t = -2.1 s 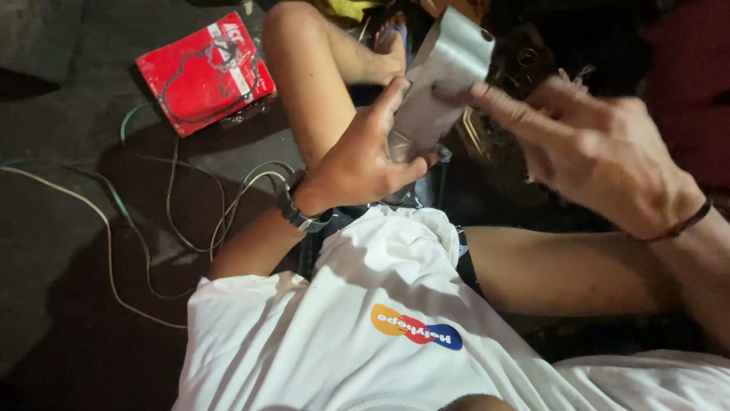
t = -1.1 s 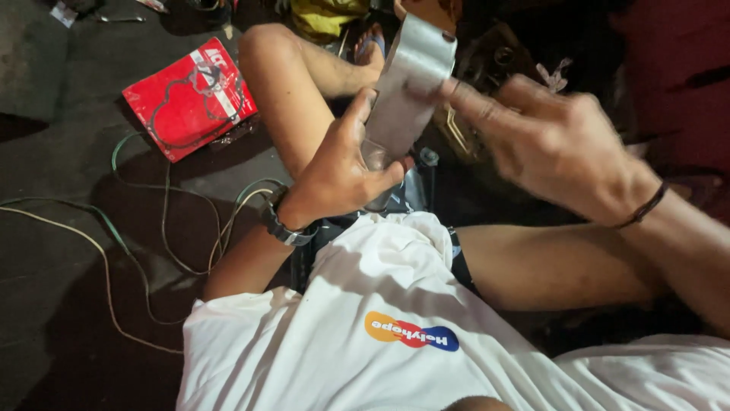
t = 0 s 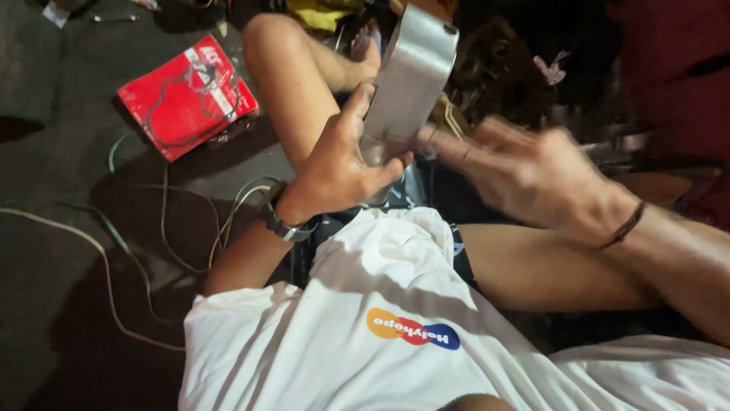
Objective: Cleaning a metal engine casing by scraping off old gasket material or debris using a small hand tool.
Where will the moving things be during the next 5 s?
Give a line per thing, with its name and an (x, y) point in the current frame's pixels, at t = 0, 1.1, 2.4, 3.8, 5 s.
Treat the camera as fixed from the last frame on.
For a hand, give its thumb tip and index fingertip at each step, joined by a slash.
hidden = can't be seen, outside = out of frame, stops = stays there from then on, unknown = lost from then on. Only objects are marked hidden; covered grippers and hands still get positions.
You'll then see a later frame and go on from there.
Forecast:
small folded piece of sandpaper: (403, 139) (416, 99) (421, 78) (389, 136) (412, 98)
right hand: (468, 157)/(422, 132) (480, 119)/(433, 92) (496, 107)/(443, 71) (458, 155)/(408, 126) (487, 129)/(433, 91)

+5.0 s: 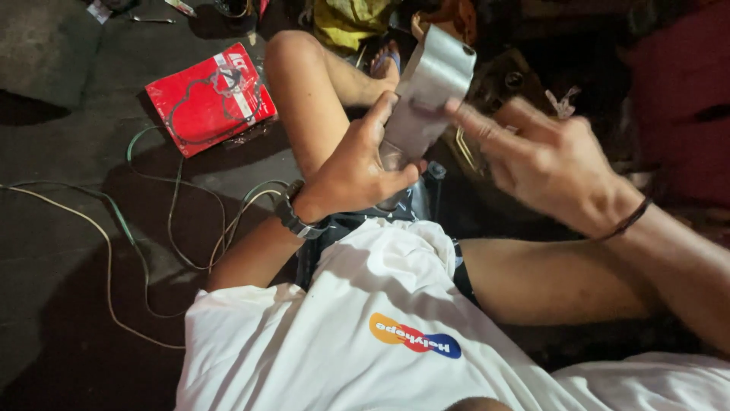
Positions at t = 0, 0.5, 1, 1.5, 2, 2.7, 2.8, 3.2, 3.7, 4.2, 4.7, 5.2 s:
small folded piece of sandpaper: (430, 110) (415, 138) (427, 119) (415, 134) (425, 120) (408, 139) (409, 137) (432, 107) (407, 143) (435, 103) (409, 142) (431, 113)
right hand: (499, 143)/(451, 104) (480, 158)/(433, 130) (492, 147)/(447, 103) (485, 159)/(437, 131) (481, 147)/(447, 105) (476, 161)/(428, 133) (473, 154)/(430, 129) (504, 133)/(456, 99) (475, 163)/(425, 135) (506, 140)/(458, 94) (480, 160)/(428, 134) (504, 144)/(452, 108)

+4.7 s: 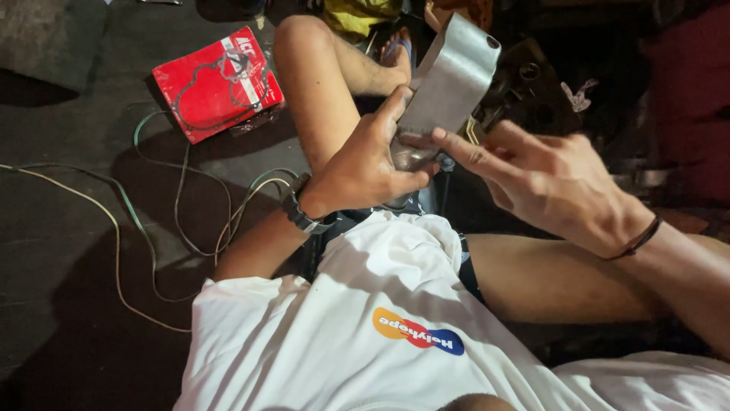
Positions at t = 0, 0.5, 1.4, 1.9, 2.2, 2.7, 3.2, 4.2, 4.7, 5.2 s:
small folded piece of sandpaper: (416, 139) (440, 110) (424, 130) (429, 133) (440, 111) (426, 126) (438, 113) (431, 132) (443, 112) (431, 129)
right hand: (489, 159)/(436, 132) (515, 143)/(462, 105) (498, 154)/(445, 120) (501, 167)/(449, 125) (514, 152)/(463, 103) (492, 150)/(449, 121) (510, 144)/(462, 107) (501, 160)/(453, 122) (516, 141)/(463, 103) (492, 157)/(453, 114)

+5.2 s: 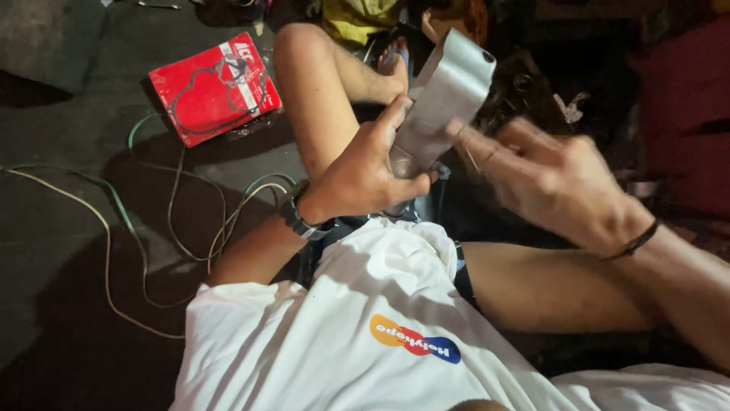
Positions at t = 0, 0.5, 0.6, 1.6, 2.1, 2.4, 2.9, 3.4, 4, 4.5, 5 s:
silver metal engine casing: (440, 106) (429, 110) (427, 116) (448, 121) (453, 98) (453, 96) (451, 105) (450, 104) (447, 104) (448, 109) (454, 103)
small folded piece of sandpaper: (432, 132) (426, 116) (451, 95) (470, 134) (509, 76) (501, 101) (471, 139) (518, 74) (501, 88) (473, 139) (496, 99)
left hand: (424, 180)/(411, 100) (416, 177)/(420, 114) (415, 180)/(399, 100) (417, 190)/(429, 125) (424, 171)/(432, 108) (430, 171)/(434, 111) (427, 176)/(431, 116) (424, 177)/(428, 112) (423, 178)/(421, 107) (425, 181)/(428, 111) (428, 181)/(431, 102)
right hand: (493, 160)/(454, 118) (492, 143)/(450, 120) (512, 130)/(478, 97) (519, 170)/(496, 136) (554, 131)/(540, 87) (543, 140)/(529, 103) (513, 172)/(499, 134) (556, 127)/(546, 83) (544, 129)/(532, 89) (515, 169)/(497, 135) (531, 138)/(521, 103)

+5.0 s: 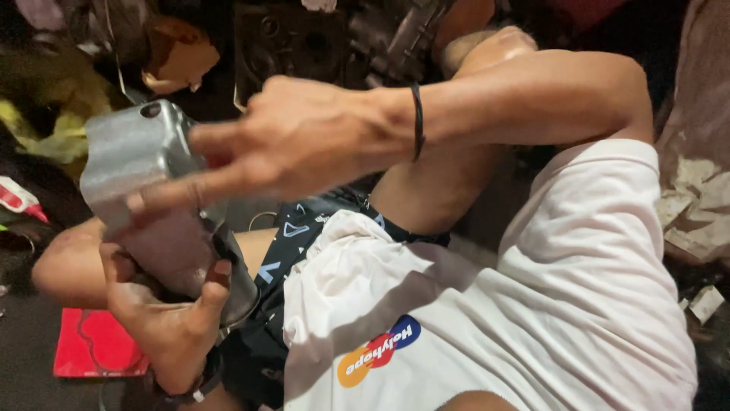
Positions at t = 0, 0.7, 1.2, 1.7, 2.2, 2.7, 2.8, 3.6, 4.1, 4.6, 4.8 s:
silver metal engine casing: (157, 205) (156, 213) (173, 207) (177, 215) (170, 207) (173, 209) (168, 207) (159, 212) (124, 221) (138, 204) (130, 212)
small folded piece of sandpaper: (129, 219) (114, 197) (157, 250) (150, 230) (143, 227) (165, 257) (152, 241) (129, 218) (122, 219) (142, 268) (116, 184)
left hand: (220, 271)/(142, 226) (215, 272)/(147, 236) (227, 270)/(170, 231) (230, 270)/(176, 230) (226, 266)/(165, 228) (227, 267)/(170, 236) (223, 267)/(161, 224) (213, 267)/(151, 219) (198, 264)/(117, 233) (206, 261)/(123, 212) (203, 257)/(126, 218)
right hand: (222, 178)/(145, 202) (228, 153)/(137, 176) (257, 203)/(175, 231) (256, 181)/(169, 216) (245, 175)/(157, 208) (254, 206)/(175, 236) (246, 189)/(165, 225) (236, 184)/(147, 208) (202, 176)/(124, 203) (212, 221)/(143, 258) (214, 151)/(116, 168)

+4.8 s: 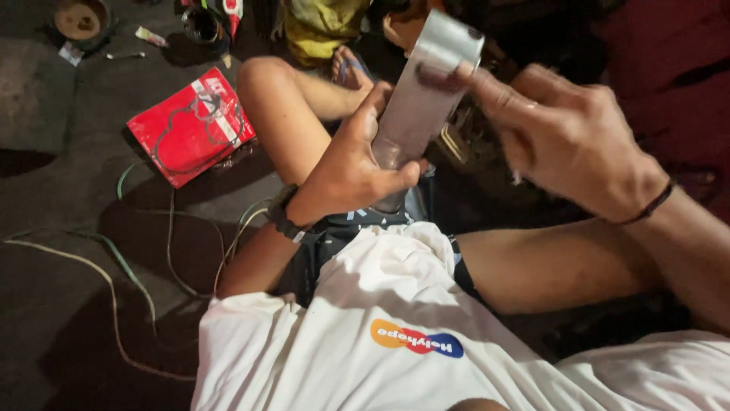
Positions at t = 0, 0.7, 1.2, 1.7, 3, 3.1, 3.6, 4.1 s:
silver metal engine casing: (419, 99) (421, 99) (433, 91) (424, 106) (434, 95) (432, 92) (437, 100) (440, 96)
small folded piece of sandpaper: (438, 76) (428, 96) (415, 120) (430, 97) (462, 59) (428, 113) (454, 77) (416, 120)
left hand: (417, 168)/(410, 99) (412, 168)/(393, 89) (421, 169)/(398, 85) (415, 176)/(394, 96) (426, 168)/(419, 89) (425, 166)/(416, 91) (428, 170)/(421, 97) (423, 170)/(403, 87)
right hand: (510, 115)/(464, 70) (500, 124)/(452, 80) (484, 143)/(432, 104) (500, 131)/(455, 88) (525, 103)/(480, 52) (502, 141)/(447, 107) (524, 114)/(477, 69) (493, 142)/(440, 115)

